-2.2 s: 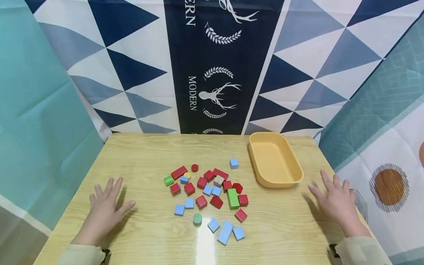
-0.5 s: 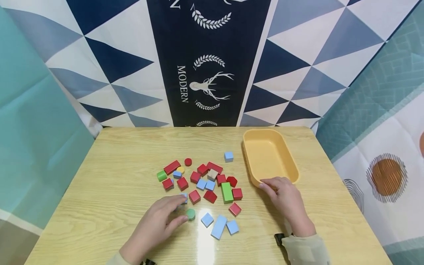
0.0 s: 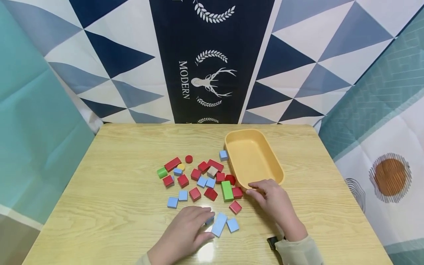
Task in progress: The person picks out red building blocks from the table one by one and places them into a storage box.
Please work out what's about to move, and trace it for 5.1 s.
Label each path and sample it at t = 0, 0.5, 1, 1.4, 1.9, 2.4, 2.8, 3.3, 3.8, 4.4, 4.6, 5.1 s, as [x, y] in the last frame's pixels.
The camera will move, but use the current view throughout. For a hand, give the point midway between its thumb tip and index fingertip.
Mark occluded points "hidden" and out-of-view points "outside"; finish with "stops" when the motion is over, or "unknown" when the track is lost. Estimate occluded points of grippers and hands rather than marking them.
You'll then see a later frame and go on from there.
orange plastic storage box: [254, 159] [254, 159] [254, 159] [254, 159] [255, 161] [257, 162] [259, 164] [259, 164] [257, 165] [249, 168] stops
light blue square block: [233, 225] [233, 225] [233, 225] [234, 229] [236, 234] [231, 204] [229, 185] [230, 171] [228, 169] [243, 167] stops
left hand: [221, 225] [232, 231] [237, 231] [244, 236] [244, 235] [240, 205] [236, 186] [239, 169] [239, 169] [252, 168] stops
right hand: [255, 189] [258, 191] [257, 192] [257, 192] [256, 195] [256, 196] [258, 197] [258, 197] [259, 198] [253, 200] stops

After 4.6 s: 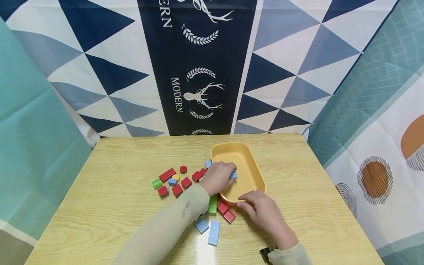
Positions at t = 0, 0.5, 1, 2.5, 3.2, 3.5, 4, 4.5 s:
light blue square block: [233, 175] [233, 175] hidden hidden hidden [212, 175] stops
red cube block: [223, 208] [223, 208] [223, 208] [227, 199] [234, 169] stops
left hand: [242, 174] [243, 173] [240, 170] [230, 202] [233, 175] [225, 187] [230, 218] [245, 223]

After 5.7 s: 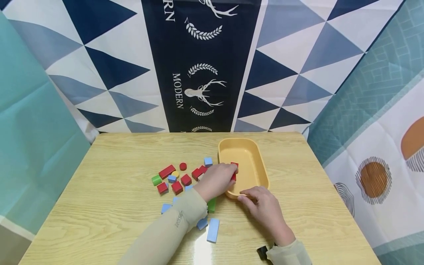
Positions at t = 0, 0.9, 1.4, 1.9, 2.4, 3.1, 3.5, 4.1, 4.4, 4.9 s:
red cube block: [207, 188] [207, 188] [207, 188] [207, 188] [207, 188] [209, 189] [212, 179] [229, 178] [235, 181] [238, 182]
left hand: [242, 177] [246, 174] [242, 180] [218, 178] [218, 190] [217, 187] [221, 176] [239, 176] [244, 180] [245, 179]

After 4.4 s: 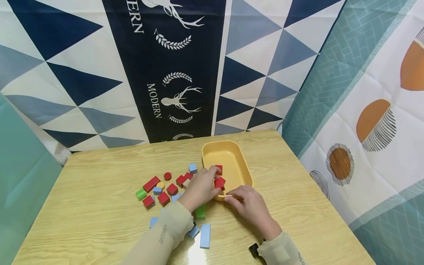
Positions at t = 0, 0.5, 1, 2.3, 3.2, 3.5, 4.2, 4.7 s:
red cube block: [181, 181] [181, 181] hidden [196, 167] hidden hidden [212, 179] [212, 179]
left hand: [227, 181] [228, 180] [214, 169] [205, 168] [221, 177] [218, 175] [219, 171] [180, 174]

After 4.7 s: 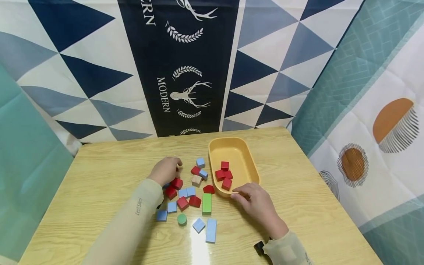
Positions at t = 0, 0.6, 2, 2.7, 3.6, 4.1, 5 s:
red cylinder block: [177, 169] [179, 167] hidden [218, 168] stops
long red rectangular block: [159, 178] [159, 178] [159, 178] hidden [162, 175] [196, 162] [226, 159]
left hand: [188, 170] [189, 166] [227, 164] [189, 162] [168, 179] [204, 163] [229, 159]

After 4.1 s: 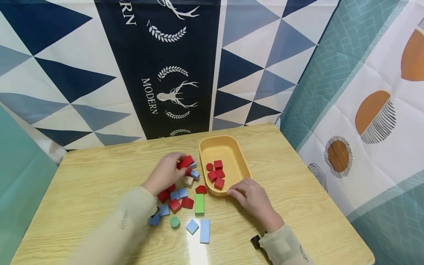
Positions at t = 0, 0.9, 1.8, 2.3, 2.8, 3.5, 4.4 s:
long red rectangular block: [185, 163] [216, 158] [210, 153] stops
red cube block: [172, 188] [172, 188] [172, 188] [170, 184] [173, 177] [208, 158] [208, 159]
left hand: [195, 164] [220, 158] [199, 159] [181, 187] [184, 176] [217, 158] [216, 155]

